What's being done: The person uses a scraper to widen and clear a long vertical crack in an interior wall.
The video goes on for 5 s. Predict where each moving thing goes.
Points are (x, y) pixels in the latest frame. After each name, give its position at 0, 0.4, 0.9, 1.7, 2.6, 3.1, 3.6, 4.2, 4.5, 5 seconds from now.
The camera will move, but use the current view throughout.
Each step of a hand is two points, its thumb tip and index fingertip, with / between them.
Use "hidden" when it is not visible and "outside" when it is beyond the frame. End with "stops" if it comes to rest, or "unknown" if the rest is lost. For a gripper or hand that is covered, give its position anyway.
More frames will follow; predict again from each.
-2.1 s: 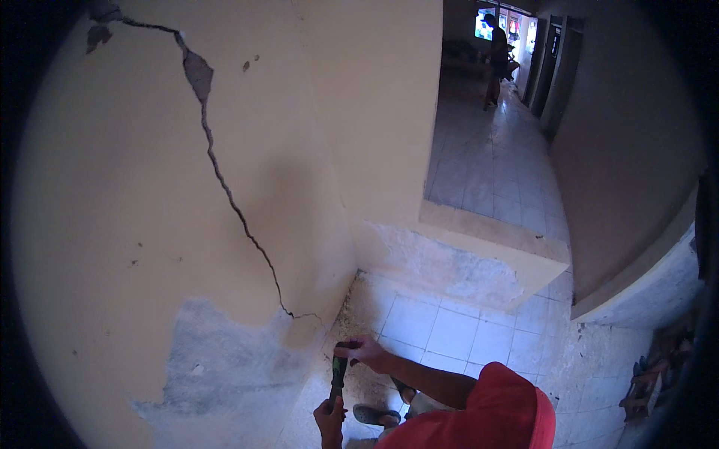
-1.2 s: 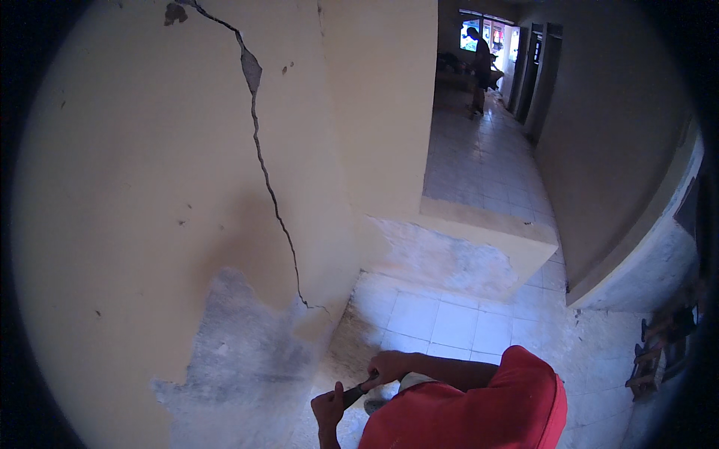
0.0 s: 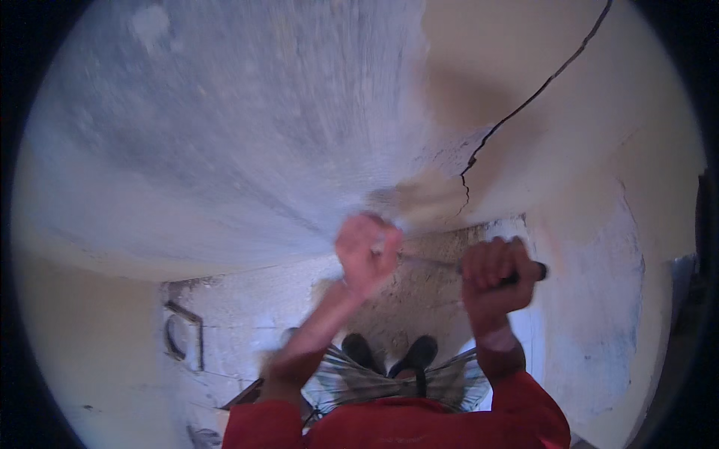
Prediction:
metal scraper with green and black handle: (463, 267) (555, 252) (489, 210) (507, 231) (471, 230) (493, 253) (497, 253) (500, 255) (478, 246) (492, 254)
left hand: (401, 209)/(391, 212) (406, 152)/(382, 113) (426, 158)/(412, 121) (412, 153)/(393, 120) (412, 168)/(392, 135) (403, 167)/(382, 136) (398, 165)/(378, 135) (395, 166)/(375, 133) (396, 164)/(374, 129) (390, 160)/(365, 127)
right hand: (542, 251)/(522, 272) (577, 287)/(567, 301) (500, 211)/(499, 224) (468, 208)/(473, 212) (478, 231)/(475, 234) (482, 286)/(480, 276) (479, 237)/(478, 245) (472, 242)/(476, 246) (458, 256)/(467, 266) (481, 233)/(487, 248)

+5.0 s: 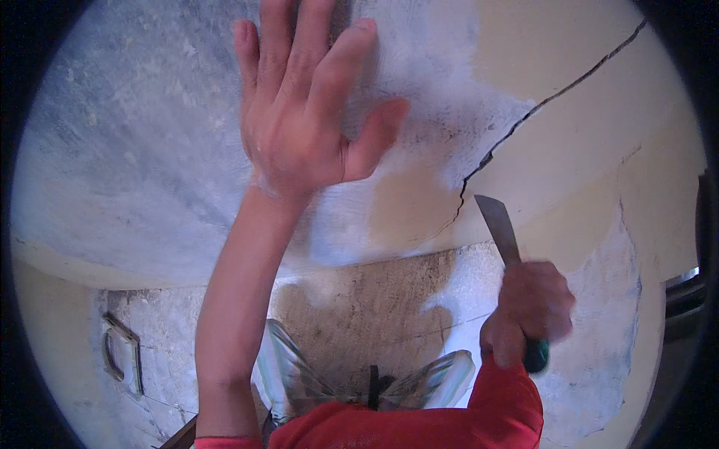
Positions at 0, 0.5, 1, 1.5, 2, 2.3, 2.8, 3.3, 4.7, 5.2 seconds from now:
metal scraper with green and black handle: (516, 275) (501, 249) (480, 258) (579, 279) (481, 208) (496, 228) (499, 224) (478, 204) (515, 258) (510, 264)
left hand: (381, 91)/(342, 20) (385, 85)/(347, 11) (401, 96)/(364, 19) (422, 91)/(397, 18) (429, 85)/(408, 13) (431, 87)/(409, 11) (419, 74)/(396, 4) (398, 43)/outside (425, 58)/outside (444, 53)/outside
right hand: (498, 244)/(510, 267) (505, 268)/(512, 268) (488, 259)/(495, 272) (574, 255)/(566, 272) (485, 173)/(479, 195) (503, 236)/(506, 252) (476, 216)/(498, 248) (462, 214)/(469, 223) (485, 218)/(489, 229) (441, 235)/(444, 242)

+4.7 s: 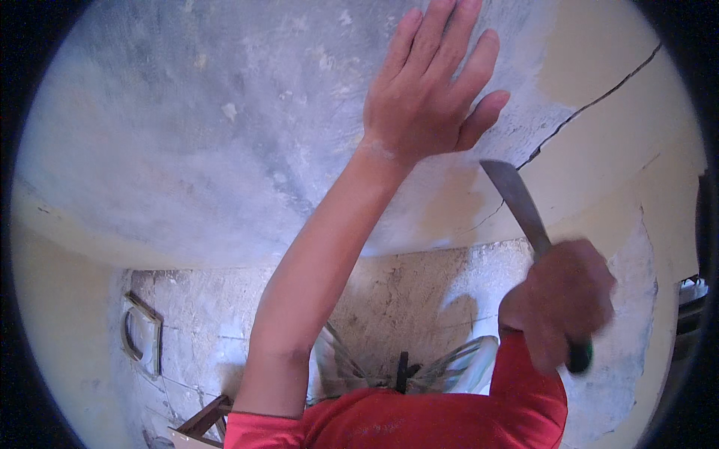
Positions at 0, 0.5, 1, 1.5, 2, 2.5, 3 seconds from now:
metal scraper with green and black handle: (546, 258) (548, 257) (559, 248) (562, 257) (551, 225) (546, 243) (545, 232)
left hand: (499, 92)/(487, 34) (513, 88)/(500, 30) (501, 61)/(481, 6) (487, 73)/(462, 20) (477, 52)/outside (486, 70)/(472, 14) (474, 52)/outside
right hand: (524, 222)/(526, 232) (497, 232)/(498, 238) (561, 221)/(561, 231) (556, 266)/(566, 273) (559, 213)/(565, 225) (566, 257)/(566, 266) (542, 225)/(544, 229)

